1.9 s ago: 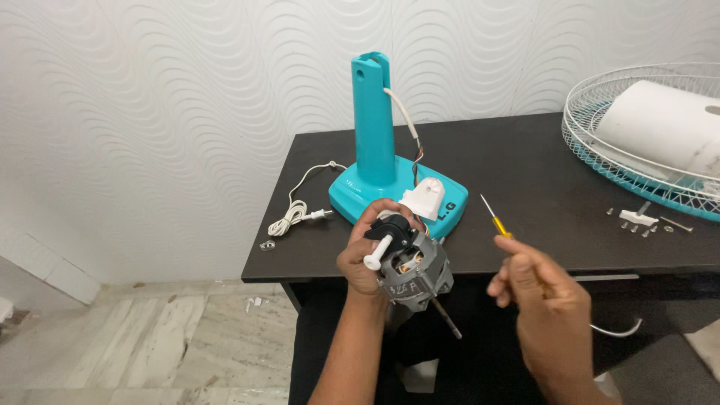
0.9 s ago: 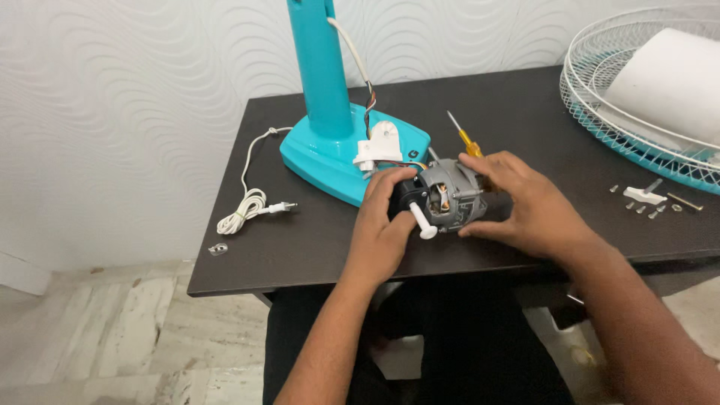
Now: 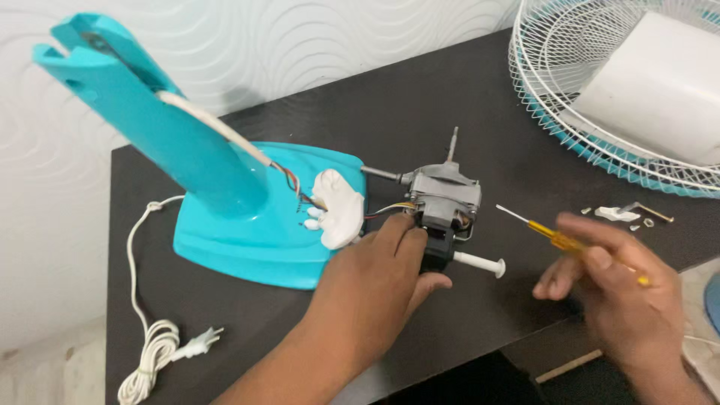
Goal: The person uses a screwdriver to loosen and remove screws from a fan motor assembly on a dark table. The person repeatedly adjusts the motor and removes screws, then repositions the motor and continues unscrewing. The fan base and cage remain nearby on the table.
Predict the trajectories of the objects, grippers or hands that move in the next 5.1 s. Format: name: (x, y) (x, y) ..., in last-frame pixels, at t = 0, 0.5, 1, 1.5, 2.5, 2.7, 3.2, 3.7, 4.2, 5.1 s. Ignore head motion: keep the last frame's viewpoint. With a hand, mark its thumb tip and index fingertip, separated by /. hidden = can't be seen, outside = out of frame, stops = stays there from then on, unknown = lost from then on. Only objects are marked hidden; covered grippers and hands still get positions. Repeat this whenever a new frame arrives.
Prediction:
grey fan motor with black gearbox: (442, 208) (433, 195) (455, 203) (462, 204) (475, 213) stops
yellow-handled screwdriver: (561, 241) (531, 248) (534, 255) (537, 257) (547, 262) (551, 262) (547, 270) (547, 268) (544, 274) (545, 277)
left hand: (446, 291)/(417, 244) (455, 268)/(439, 226) (454, 273)/(451, 232) (465, 264)/(453, 227) (478, 272)/(472, 237) (480, 275)/(474, 237) (479, 272)/(470, 233) (475, 272)/(471, 234) (475, 272)/(473, 236) (474, 270)/(459, 225)
right hand: (593, 247)/(563, 223) (560, 236)/(528, 243) (561, 242)/(534, 253) (569, 252)/(541, 256) (581, 255)/(551, 263) (585, 254)/(551, 261) (555, 282)/(549, 270) (550, 283)/(550, 271) (542, 285)/(546, 279) (547, 287)/(554, 276)

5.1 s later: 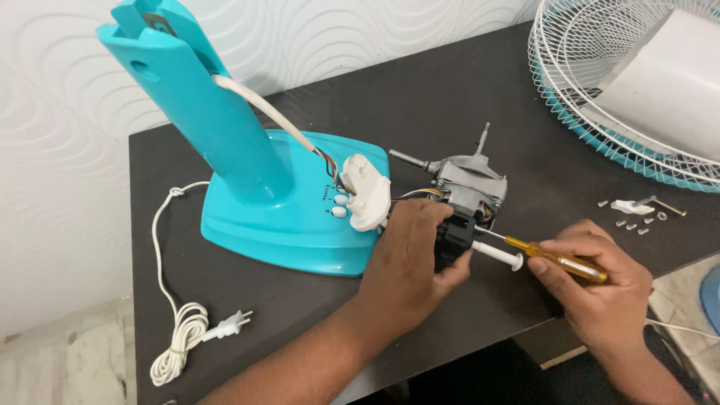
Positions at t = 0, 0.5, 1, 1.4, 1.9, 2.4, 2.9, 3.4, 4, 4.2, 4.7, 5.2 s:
yellow-handled screwdriver: (538, 252) (538, 255) (535, 255) (538, 257) (535, 260) (536, 258) (537, 257) (534, 260) (539, 258) (544, 250) (545, 267) (544, 268)
left hand: (467, 253)/(450, 209) (467, 259)/(458, 222) (465, 259)/(456, 223) (465, 258)/(453, 219) (461, 261)/(460, 224) (463, 260)/(461, 225) (464, 258)/(462, 225) (464, 260)/(465, 229) (462, 263)/(460, 217) (464, 266)/(463, 225) (468, 275)/(468, 232) (469, 275)/(469, 229)
right hand: (541, 263)/(546, 250) (539, 272)/(545, 259) (539, 263)/(548, 244) (535, 266)/(541, 250) (543, 259)/(536, 258) (545, 252)/(536, 254) (532, 267)/(540, 242) (525, 269)/(531, 251) (546, 274)/(553, 257) (561, 259)/(560, 252) (553, 277)/(552, 268) (544, 282)/(554, 266)

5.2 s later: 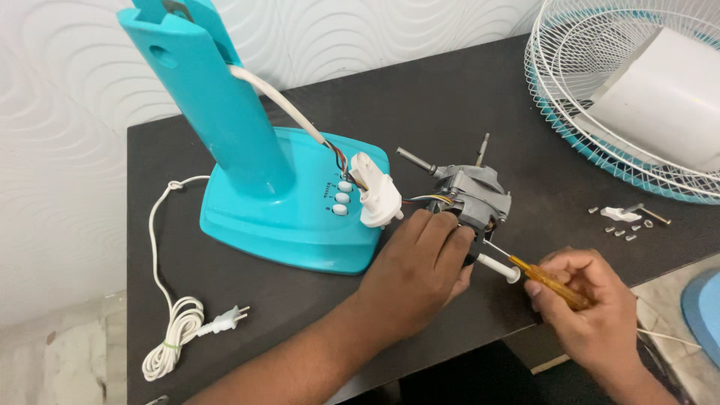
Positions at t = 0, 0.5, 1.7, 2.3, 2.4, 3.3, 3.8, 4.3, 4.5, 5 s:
grey fan motor with black gearbox: (470, 204) (469, 205) (469, 200) (471, 207) (471, 209) (474, 212) (474, 210) (475, 209) (475, 210) (477, 218)
yellow-handled screwdriver: (537, 273) (532, 266) (534, 259) (536, 261) (539, 262) (539, 267) (537, 264) (535, 257) (537, 258) (527, 273)
left hand: (467, 277)/(470, 232) (465, 273)/(472, 235) (481, 250)/(448, 163) (476, 262)/(454, 171) (475, 265)/(454, 171) (477, 267)/(460, 176) (477, 268)/(459, 175) (478, 266)/(459, 173) (477, 267)/(460, 174) (486, 270)/(465, 179)
right hand: (537, 287)/(547, 272) (548, 267)/(528, 262) (529, 269)/(532, 245) (534, 269)/(533, 245) (537, 272)/(533, 248) (539, 280)/(536, 252) (537, 277)/(531, 248) (537, 268)/(525, 243) (543, 274)/(531, 246) (544, 270)/(524, 276)

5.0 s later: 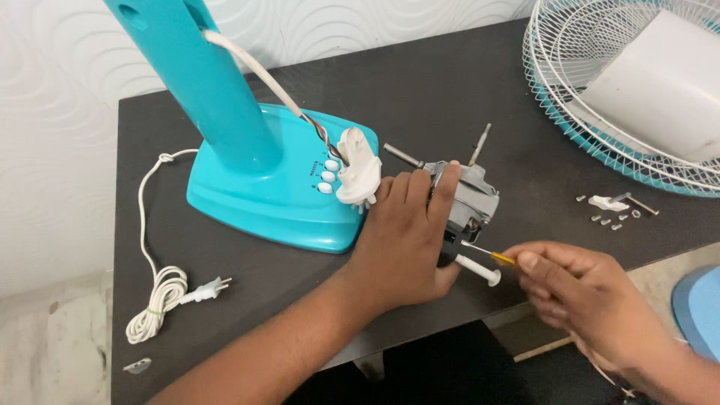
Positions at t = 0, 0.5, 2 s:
yellow-handled screwdriver: (514, 263) (517, 261) (522, 278)

